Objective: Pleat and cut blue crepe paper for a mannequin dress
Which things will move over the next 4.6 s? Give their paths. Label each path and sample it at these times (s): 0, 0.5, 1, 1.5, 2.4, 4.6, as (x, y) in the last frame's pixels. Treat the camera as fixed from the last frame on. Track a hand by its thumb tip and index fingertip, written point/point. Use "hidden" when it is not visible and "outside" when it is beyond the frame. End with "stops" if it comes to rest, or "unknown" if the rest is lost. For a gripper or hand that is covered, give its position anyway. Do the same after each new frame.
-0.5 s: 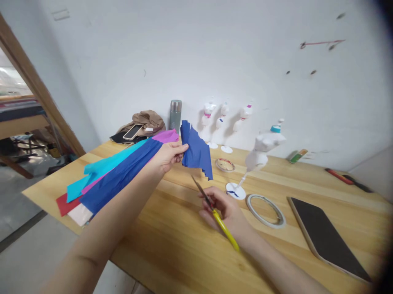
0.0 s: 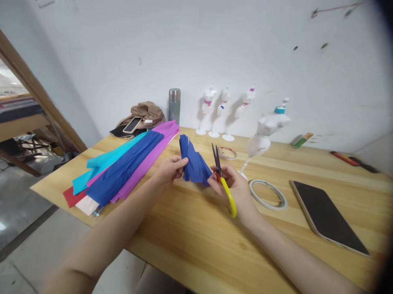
scissors with yellow and red handles: (222, 179) (222, 178) (222, 178) (220, 181) (226, 186) (242, 192)
pleated blue crepe paper: (193, 163) (201, 171) (200, 172) (200, 174) (191, 163) (192, 168)
left hand: (191, 158)/(182, 167) (204, 172)/(199, 179) (204, 170)/(196, 181) (205, 174)/(189, 182) (189, 160)/(177, 168) unknown
right hand: (204, 180)/(212, 170) (204, 178)/(210, 166) (204, 178)/(210, 164) (204, 183)/(209, 167) (207, 184)/(207, 174) (214, 191)/(211, 183)

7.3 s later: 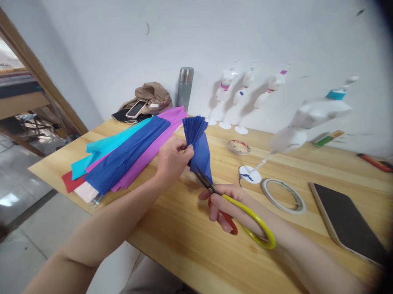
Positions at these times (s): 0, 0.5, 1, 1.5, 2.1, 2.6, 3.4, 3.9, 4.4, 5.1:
scissors with yellow and red handles: (222, 197) (224, 189) (222, 191) (220, 188) stops
pleated blue crepe paper: (198, 146) (195, 149) (198, 152) (199, 153) (202, 156) (200, 153) stops
left hand: (189, 146)/(183, 155) (188, 146)/(182, 155) (193, 151)/(186, 159) (193, 153)/(186, 160) (198, 154)/(192, 161) (198, 151)/(192, 159) stops
right hand: (207, 192)/(206, 207) (209, 182)/(210, 197) (211, 180)/(202, 193) (208, 179)/(207, 200) (207, 177)/(203, 191) (206, 186)/(201, 187) (213, 178)/(202, 189) (208, 180)/(201, 187) (208, 181)/(206, 193) (209, 180)/(209, 192)

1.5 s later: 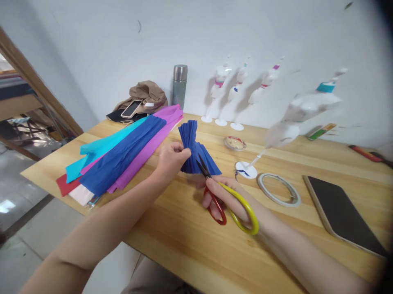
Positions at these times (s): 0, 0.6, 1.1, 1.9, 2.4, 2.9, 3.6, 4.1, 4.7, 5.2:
left hand: (189, 151)/(182, 158) (194, 152)/(187, 159) (193, 149)/(188, 157) (194, 147)/(191, 155) (193, 147)/(190, 155) (194, 148)/(190, 156) (192, 148)/(190, 156) (190, 146)/(186, 155) (195, 151)/(192, 158) (196, 151)/(193, 160)
right hand: (204, 177)/(204, 197) (202, 175)/(199, 189) (202, 184)/(198, 184) (208, 175)/(199, 187) (204, 177)/(197, 185) (203, 178)/(202, 190) (204, 177)/(205, 189) (202, 183)/(201, 194) (203, 180)/(202, 190) (203, 178)/(202, 189)

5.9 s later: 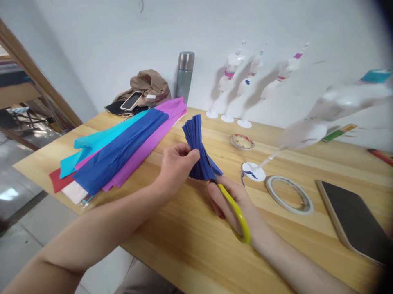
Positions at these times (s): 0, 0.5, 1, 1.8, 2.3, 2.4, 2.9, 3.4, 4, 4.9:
pleated blue crepe paper: (200, 151) (200, 152) (200, 152) (203, 154) (204, 155) stops
left hand: (199, 151)/(194, 161) (199, 152)/(194, 162) (200, 152)/(194, 161) (204, 155)/(199, 164) (205, 157)/(201, 165) (206, 157)/(201, 165) (206, 158)/(200, 166) (206, 157)/(201, 165) (208, 159)/(203, 167) (208, 159)/(203, 168)
right hand: (202, 183)/(214, 201) (199, 188)/(210, 198) (199, 186)/(202, 191) (209, 179)/(214, 198) (211, 177)/(213, 198) (210, 177)/(213, 197) (209, 178)/(216, 198) (210, 179)/(212, 196) (210, 178)/(213, 196) (211, 179)/(212, 192)

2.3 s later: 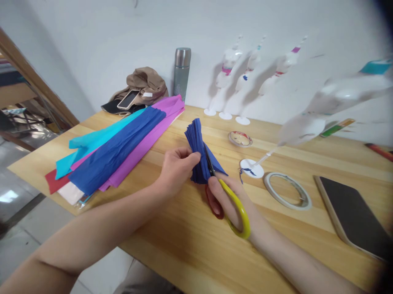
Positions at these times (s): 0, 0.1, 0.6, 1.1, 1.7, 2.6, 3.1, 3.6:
scissors with yellow and red handles: (217, 180) (217, 181) (217, 181) (217, 182) (218, 181) (220, 181) (222, 177) (210, 213)
pleated blue crepe paper: (201, 153) (201, 153) (201, 153) (200, 153) (202, 154) (203, 154) (197, 147) (167, 123)
left hand: (202, 154)/(198, 163) (203, 155)/(198, 163) (203, 155)/(197, 164) (202, 154)/(198, 163) (205, 157)/(200, 165) (205, 157)/(200, 166) (199, 147)/(194, 156) (175, 122)/(171, 133)
right hand: (207, 175)/(211, 195) (206, 175)/(211, 195) (205, 176)/(213, 195) (206, 177)/(209, 194) (207, 176)/(210, 194) (208, 176)/(210, 190) (216, 176)/(209, 194) (195, 220)/(200, 216)

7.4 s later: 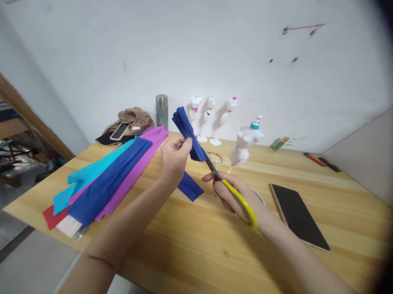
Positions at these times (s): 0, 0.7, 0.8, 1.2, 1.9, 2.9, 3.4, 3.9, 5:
pleated blue crepe paper: (190, 135) (191, 136) (191, 137) (193, 138) (194, 138) (195, 140) (194, 141) (194, 142) (210, 157)
left hand: (194, 137)/(194, 144) (195, 138)/(195, 145) (195, 139)/(196, 146) (197, 141)/(197, 147) (194, 143)/(194, 152) (200, 143)/(200, 151) (198, 143)/(198, 153) (197, 144)/(196, 153) (214, 158)/(211, 168)
right hand: (210, 179)/(207, 186) (210, 180)/(207, 186) (210, 179)/(207, 185) (210, 180)/(207, 185) (211, 181)/(208, 184) (208, 179)/(206, 186) (206, 181)/(206, 186) (209, 177)/(207, 180) (215, 179)/(214, 171)

